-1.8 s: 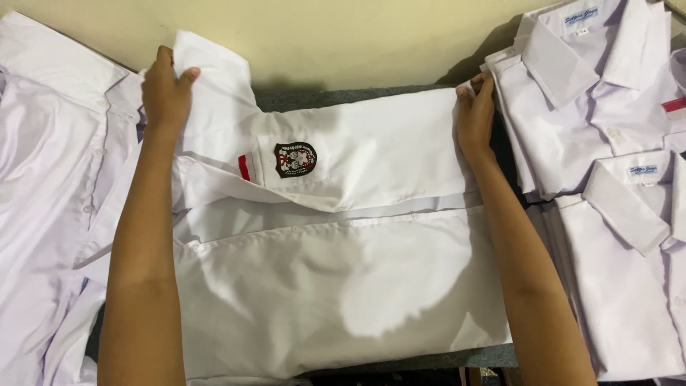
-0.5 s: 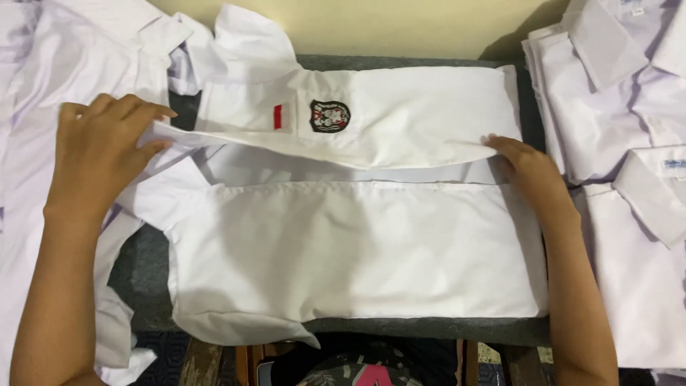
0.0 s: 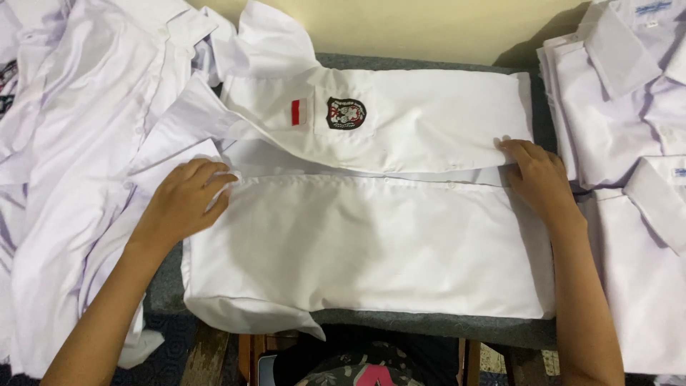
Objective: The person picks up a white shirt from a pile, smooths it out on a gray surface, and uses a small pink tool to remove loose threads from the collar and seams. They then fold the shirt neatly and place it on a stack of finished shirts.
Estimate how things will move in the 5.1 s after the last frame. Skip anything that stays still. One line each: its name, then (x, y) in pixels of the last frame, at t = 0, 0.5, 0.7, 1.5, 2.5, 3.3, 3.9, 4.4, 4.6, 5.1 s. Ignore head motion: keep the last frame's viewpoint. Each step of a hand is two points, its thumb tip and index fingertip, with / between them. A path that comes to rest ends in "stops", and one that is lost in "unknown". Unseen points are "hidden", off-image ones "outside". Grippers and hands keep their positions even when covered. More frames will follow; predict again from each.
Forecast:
left hand: (223, 189)/(233, 175) (178, 129)/(224, 143) (149, 123)/(191, 143) (179, 160)/(173, 149) (216, 132)/(204, 133) (218, 134)/(206, 134) (239, 156)/(230, 143) (307, 222)/(322, 197) (313, 226)/(324, 199) (369, 277)/(383, 242)
right hand: (521, 172)/(502, 143) (341, 171)/(333, 141) (265, 166)/(250, 136) (465, 154)/(443, 136) (543, 162)/(547, 151) (535, 183)/(547, 183) (528, 192)/(546, 173) (457, 253)/(455, 220) (522, 253)/(532, 230) (520, 285)/(530, 256)

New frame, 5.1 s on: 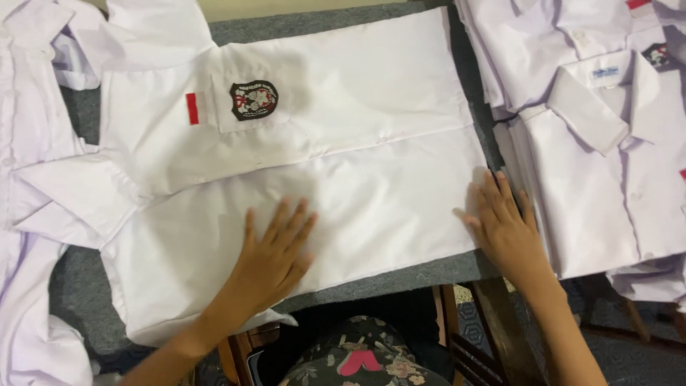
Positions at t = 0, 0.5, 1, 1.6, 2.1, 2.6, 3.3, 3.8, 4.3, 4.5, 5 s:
left hand: (312, 256)/(318, 216) (380, 198)/(400, 175) stops
right hand: (464, 222)/(469, 190) (433, 237)/(430, 199) (464, 208)/(479, 184) (435, 239)/(436, 234) (465, 256)/(447, 278) (476, 207)/(487, 174) (436, 238)/(436, 233) (468, 243)/(460, 265) (466, 238)/(445, 243) (474, 237)/(461, 262) (404, 253)/(392, 242)

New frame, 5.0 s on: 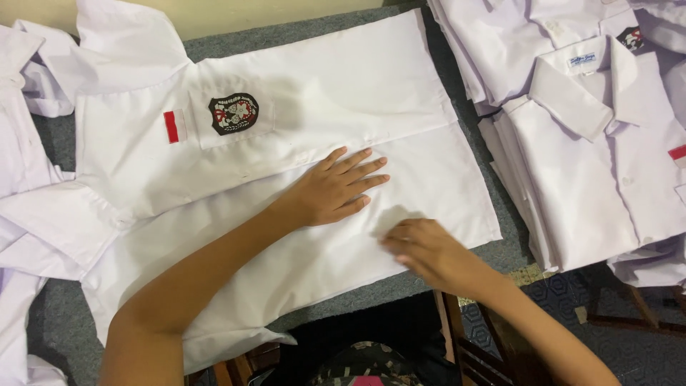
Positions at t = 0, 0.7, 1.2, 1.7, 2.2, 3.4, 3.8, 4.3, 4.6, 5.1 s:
left hand: (365, 202)/(385, 180) (369, 196)/(389, 172) (369, 214)/(382, 174) (371, 213)/(382, 174) (370, 214)/(382, 175) (173, 280)/(161, 243) (122, 314)/(98, 281) (164, 257)/(148, 222) (152, 262)/(138, 223) (143, 263)/(127, 226)
right hand: (399, 259)/(386, 248) (372, 292)/(378, 301) (425, 183)/(422, 151) (492, 162)/(479, 151) (487, 159)/(483, 151) (426, 182)/(424, 147) (370, 200)/(359, 176) (196, 246)/(173, 220) (280, 209)/(260, 185) (434, 183)/(435, 150)

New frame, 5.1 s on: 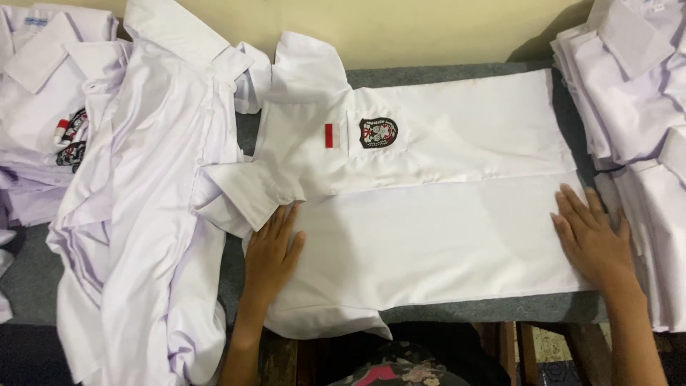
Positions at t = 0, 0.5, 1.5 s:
left hand: (301, 234)/(295, 203) (298, 234)/(296, 207) (318, 256)/(311, 225)
right hand: (554, 220)/(555, 192) (350, 237)/(344, 206) (471, 235)/(455, 230)

